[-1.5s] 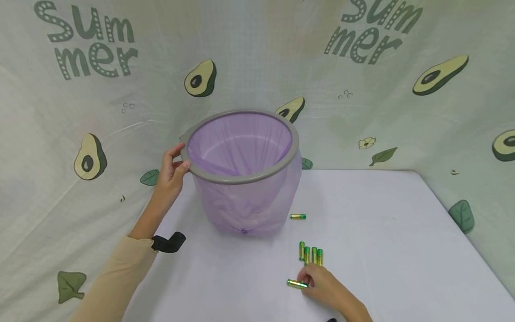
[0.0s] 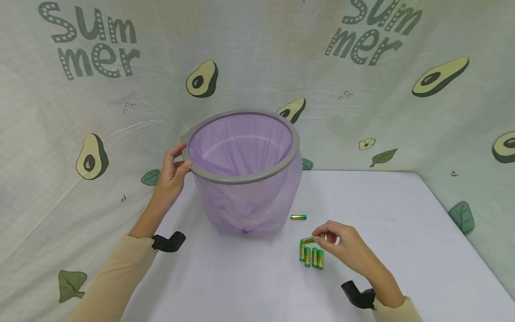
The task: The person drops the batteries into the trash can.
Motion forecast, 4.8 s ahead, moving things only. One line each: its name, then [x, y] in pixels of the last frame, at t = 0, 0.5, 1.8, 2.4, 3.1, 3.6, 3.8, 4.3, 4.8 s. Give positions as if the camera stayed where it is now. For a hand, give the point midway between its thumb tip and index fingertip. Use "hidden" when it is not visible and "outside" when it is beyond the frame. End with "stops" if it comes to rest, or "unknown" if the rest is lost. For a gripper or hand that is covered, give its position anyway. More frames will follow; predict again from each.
green and gold battery: [310, 240] [309, 204] [278, 161] hidden hidden hidden hidden hidden hidden
right hand: [317, 242] [319, 206] [287, 158] [287, 162] [312, 183] [329, 220] [331, 234] [328, 261] [323, 262]

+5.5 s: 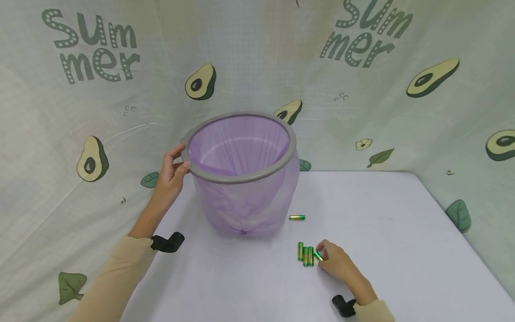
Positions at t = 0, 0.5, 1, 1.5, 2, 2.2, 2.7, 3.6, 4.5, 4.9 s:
green and gold battery: [319, 257] [319, 254] [321, 246] [320, 216] [313, 180] [305, 166] [298, 156] [287, 147] [278, 146] [280, 159]
right hand: [322, 261] [321, 259] [323, 250] [323, 220] [316, 183] [308, 169] [302, 157] [290, 146] [283, 144] [281, 145]

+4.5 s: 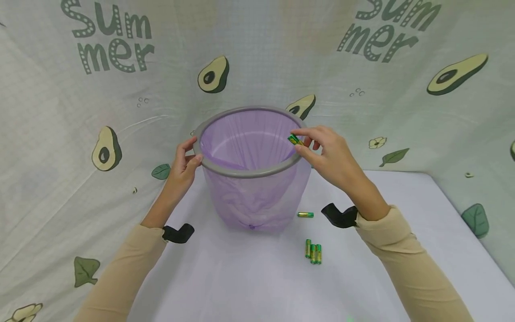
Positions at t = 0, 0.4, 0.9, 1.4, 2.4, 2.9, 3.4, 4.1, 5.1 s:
green and gold battery: [295, 140] [296, 154] [306, 260] [306, 260] [305, 218] [315, 169] [302, 143] hidden hidden
right hand: [296, 140] [295, 141] [311, 155] unknown

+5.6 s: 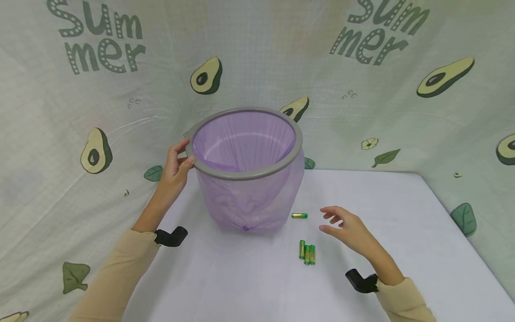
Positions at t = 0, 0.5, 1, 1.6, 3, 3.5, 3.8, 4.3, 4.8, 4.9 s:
green and gold battery: [312, 255] [312, 255] [312, 255] [315, 254] [324, 205] [317, 175] [311, 164] [300, 148] [288, 145] [286, 147]
right hand: [323, 221] [319, 241] [315, 253] [316, 254] [326, 202] [319, 171] [312, 158] [302, 141] [290, 139] [288, 140]

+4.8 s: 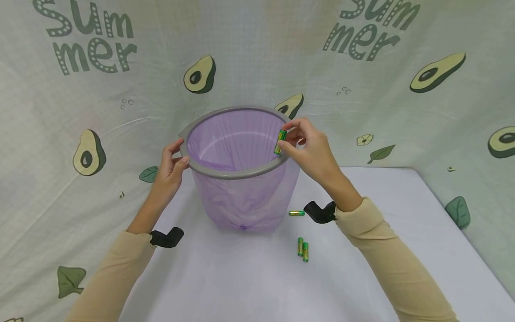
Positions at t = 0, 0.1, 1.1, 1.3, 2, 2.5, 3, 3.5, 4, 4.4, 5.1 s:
green and gold battery: [296, 213] [296, 213] [296, 213] [296, 213] [296, 213] [296, 213] [297, 213] [296, 216] [298, 216] [299, 215] [302, 197]
right hand: [284, 136] [282, 138] [304, 149] [311, 159] [305, 189] [303, 206] [304, 215] [304, 220] [305, 220] [305, 219] [309, 199]

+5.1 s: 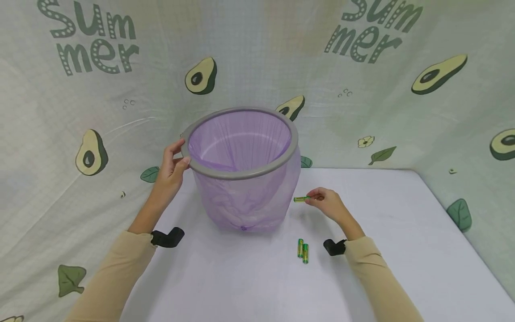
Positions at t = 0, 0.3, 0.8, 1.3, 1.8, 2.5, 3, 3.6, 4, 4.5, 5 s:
green and gold battery: [303, 199] [308, 184] [316, 161] [313, 143] [291, 149] hidden hidden hidden hidden hidden hidden
right hand: [310, 200] [314, 185] [324, 159] [322, 139] [298, 142] [295, 147] [303, 162] [309, 207] [310, 233] [309, 252] [309, 255]

